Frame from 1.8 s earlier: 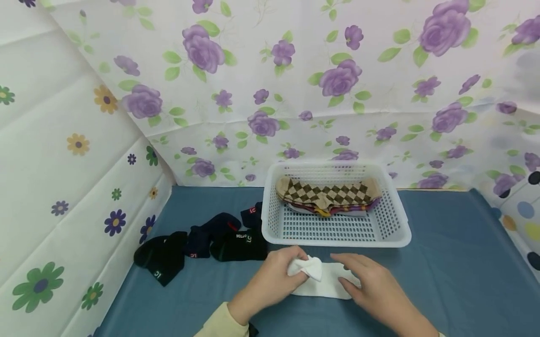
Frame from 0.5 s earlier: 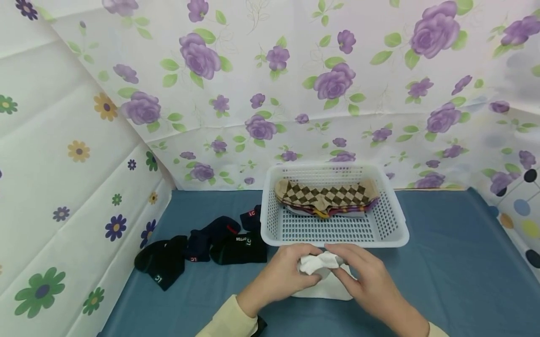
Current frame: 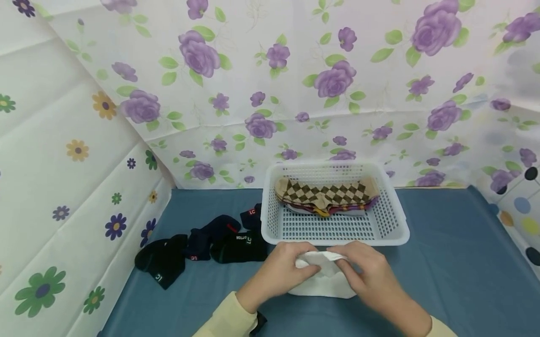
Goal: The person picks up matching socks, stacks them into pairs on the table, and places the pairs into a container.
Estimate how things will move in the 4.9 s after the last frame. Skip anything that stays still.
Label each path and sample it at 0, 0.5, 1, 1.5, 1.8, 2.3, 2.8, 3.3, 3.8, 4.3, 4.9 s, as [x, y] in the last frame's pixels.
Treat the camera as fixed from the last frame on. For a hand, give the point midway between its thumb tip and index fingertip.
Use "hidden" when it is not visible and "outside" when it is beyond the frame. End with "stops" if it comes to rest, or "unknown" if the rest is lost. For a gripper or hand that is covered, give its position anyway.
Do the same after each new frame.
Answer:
white ankle sock: [322, 260] [322, 250] [323, 248] [324, 250] [324, 250] [321, 266] [321, 275] [319, 276] [320, 275] [318, 276] [315, 276]
left hand: [317, 260] [296, 244] [291, 239] [285, 236] [286, 245] [290, 260] [291, 270] [290, 272] [292, 264] [292, 269] [290, 270]
right hand: [326, 253] [342, 242] [348, 240] [349, 243] [353, 242] [345, 263] [339, 275] [339, 275] [338, 272] [335, 278] [333, 276]

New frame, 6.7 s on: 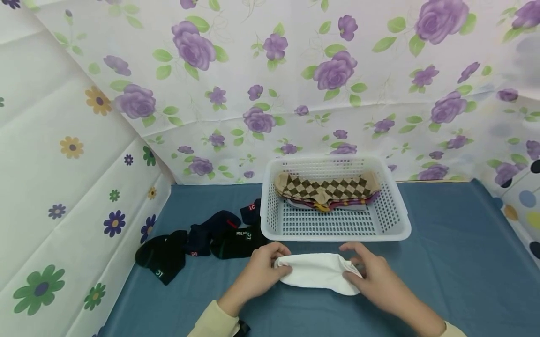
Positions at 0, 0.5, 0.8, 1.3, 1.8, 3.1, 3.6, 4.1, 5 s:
white ankle sock: [317, 271] [317, 250] [321, 222] [322, 177] [324, 179] [323, 185] stops
left hand: [288, 260] [284, 239] [288, 216] [293, 174] [294, 175] [295, 174] [295, 183] [298, 174] [291, 235]
right hand: [335, 258] [341, 242] [349, 213] [348, 176] [340, 176] [340, 183] [342, 187] [344, 179] [355, 227]

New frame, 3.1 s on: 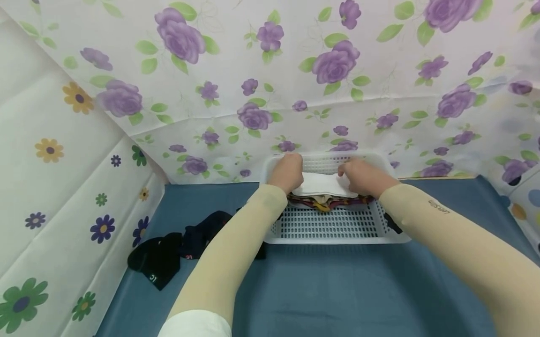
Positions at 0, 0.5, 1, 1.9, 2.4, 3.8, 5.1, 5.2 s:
black sock with pale lettering: [261, 252] [261, 252] [261, 252] [261, 252] [261, 252] [244, 254] [322, 278] [320, 278]
left hand: [293, 173] [294, 183] [296, 174] [289, 241] [282, 264] [263, 261] [316, 257] [314, 257]
right hand: [340, 182] [343, 186] [345, 178] [357, 231] [361, 262] [329, 271] [331, 278] [330, 278]

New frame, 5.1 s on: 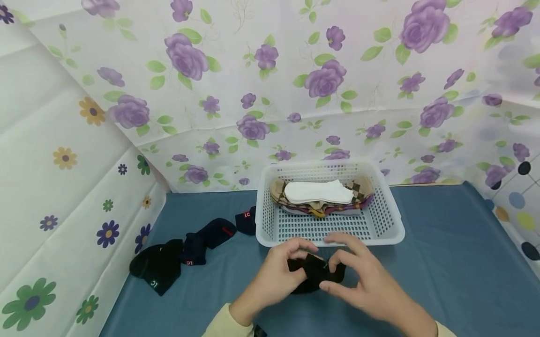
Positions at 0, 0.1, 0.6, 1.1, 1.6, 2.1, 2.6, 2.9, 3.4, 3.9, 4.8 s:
black sock with pale lettering: [316, 273] [313, 274] [313, 273] [312, 272] [315, 266] [313, 279] [315, 283] [316, 283] [317, 283] [317, 285] [313, 283]
left hand: [310, 255] [308, 256] [304, 257] [291, 263] [279, 263] [272, 264] [274, 265] [275, 263] [272, 259] [285, 273] [275, 268]
right hand: [324, 274] [323, 275] [322, 264] [341, 250] [353, 254] [353, 266] [351, 272] [351, 272] [354, 273] [344, 276] [345, 280]

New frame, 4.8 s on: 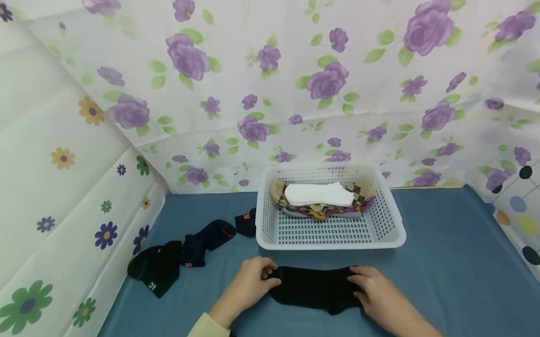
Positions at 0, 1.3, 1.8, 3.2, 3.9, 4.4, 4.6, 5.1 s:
black sock with pale lettering: [315, 286] [317, 298] stops
black sock with pale lettering: [156, 266] [151, 260] [175, 256] [290, 250] [324, 276] [332, 260] stops
left hand: [275, 270] [178, 246] [188, 257] [293, 247] [315, 264] [317, 267] stops
right hand: [346, 283] [346, 287] [345, 286] [319, 269] [326, 266] [327, 253] [329, 249] [338, 241]

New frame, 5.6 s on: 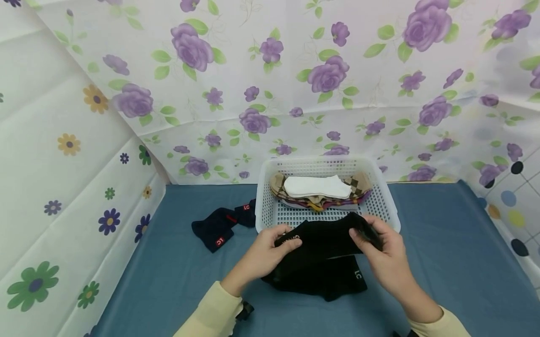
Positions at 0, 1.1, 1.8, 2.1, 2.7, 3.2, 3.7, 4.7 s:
black sock with pale lettering: [323, 241] [313, 242] [312, 239] [313, 240] [320, 257] [319, 272] stops
left hand: [296, 241] [261, 230] [263, 232] [264, 237] [270, 246] [275, 263] [275, 263] [278, 259]
right hand: [347, 226] [352, 234] [348, 239] [350, 242] [354, 253] [350, 266] [346, 263] [343, 265]

